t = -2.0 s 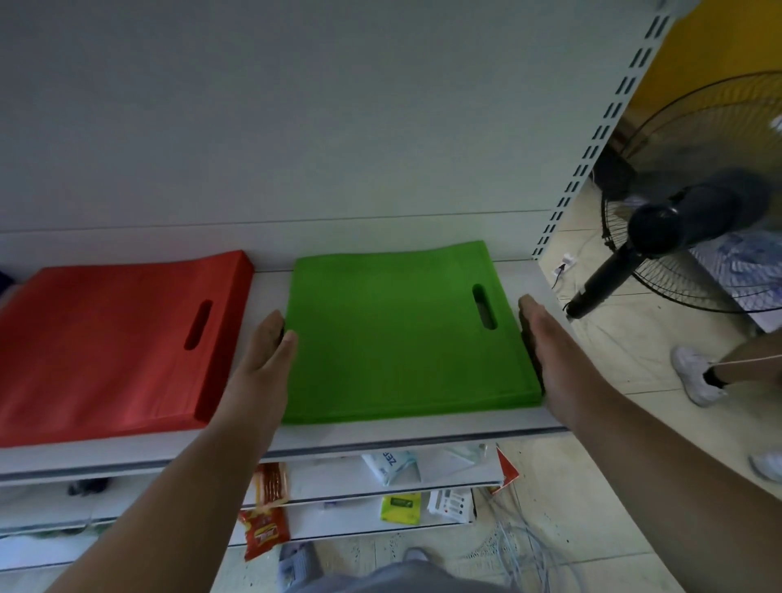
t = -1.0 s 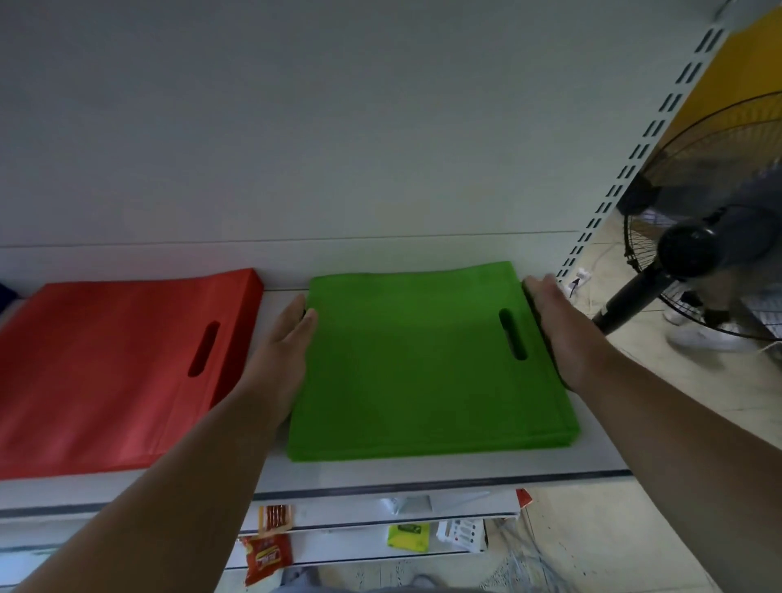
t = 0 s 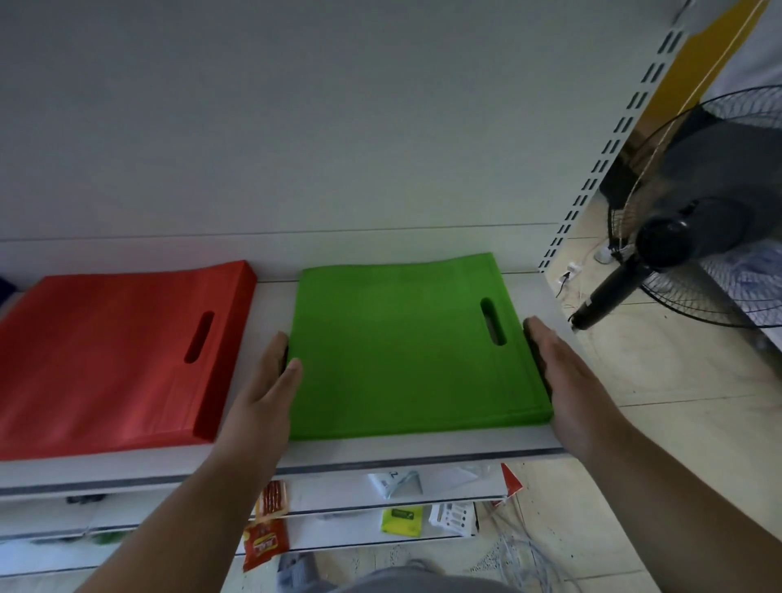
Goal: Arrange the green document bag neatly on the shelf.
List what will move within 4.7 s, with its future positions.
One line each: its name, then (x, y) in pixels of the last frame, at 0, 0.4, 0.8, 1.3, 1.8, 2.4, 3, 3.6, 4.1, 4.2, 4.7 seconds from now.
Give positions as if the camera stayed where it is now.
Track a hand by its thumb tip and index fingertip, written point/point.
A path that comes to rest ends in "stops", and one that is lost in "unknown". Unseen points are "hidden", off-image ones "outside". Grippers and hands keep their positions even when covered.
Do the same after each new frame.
green document bag stack: (412, 347) (407, 348) (396, 348) (397, 344) (404, 347) stops
left hand: (298, 361)/(288, 327) (291, 392)/(290, 359) (311, 383)/(311, 373) (298, 390)/(315, 380) (302, 398)/(313, 379) (299, 330)/(299, 345) (298, 312)/(322, 303) (310, 292)/(323, 272) (296, 313)/(302, 319) (285, 346)/(293, 330) (292, 360)/(286, 328)
right hand: (534, 331)/(516, 315) (504, 382)/(514, 326) (434, 423)/(478, 332) (493, 414)/(518, 347) (514, 419)/(527, 338) (506, 312)/(500, 327) (503, 291)/(497, 295) (518, 259)/(483, 274) (536, 282)/(515, 276) (549, 306)/(519, 295) (548, 327)/(518, 311)

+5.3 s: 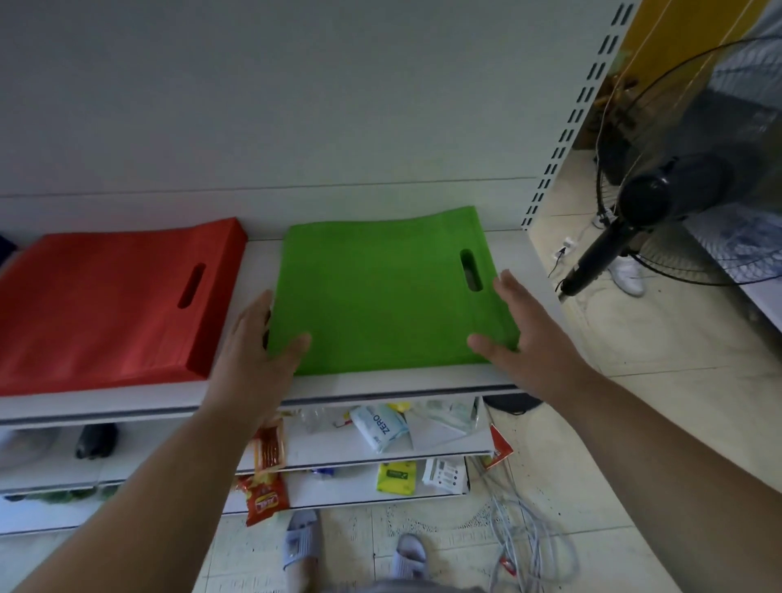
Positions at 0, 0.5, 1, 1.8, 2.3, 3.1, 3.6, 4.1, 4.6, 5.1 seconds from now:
left hand: (305, 334)/(277, 292) (312, 377)/(308, 335) (279, 348)/(277, 324) (275, 336)/(299, 322) (276, 331)/(292, 318) (311, 371)/(291, 313) (315, 347)/(304, 318) (312, 275)/(313, 253) (324, 246)/(328, 214) (350, 264)/(343, 229)
right hand: (470, 335)/(492, 277) (471, 358)/(481, 301) (392, 371)/(403, 327) (398, 367)/(420, 338) (463, 361)/(484, 308) (478, 364)/(498, 296) (503, 309)/(506, 291) (499, 225)/(472, 247) (401, 238)/(407, 200) (370, 263)/(395, 223)

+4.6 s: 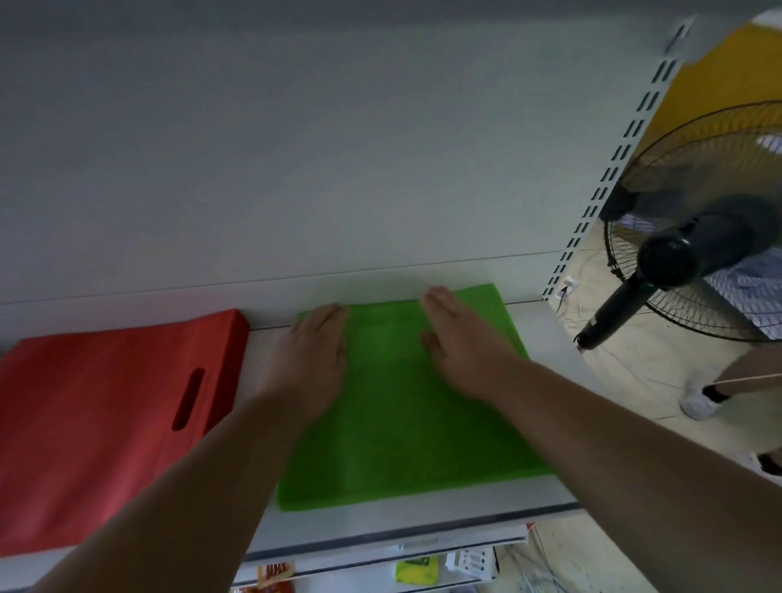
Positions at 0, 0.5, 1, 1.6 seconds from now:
left hand: (337, 341)/(339, 302) (365, 355)/(354, 313) (364, 354)/(355, 314) (379, 395)/(363, 348)
right hand: (422, 327)/(425, 283) (387, 353)/(411, 302) (431, 335)/(482, 287) (396, 393)/(421, 343)

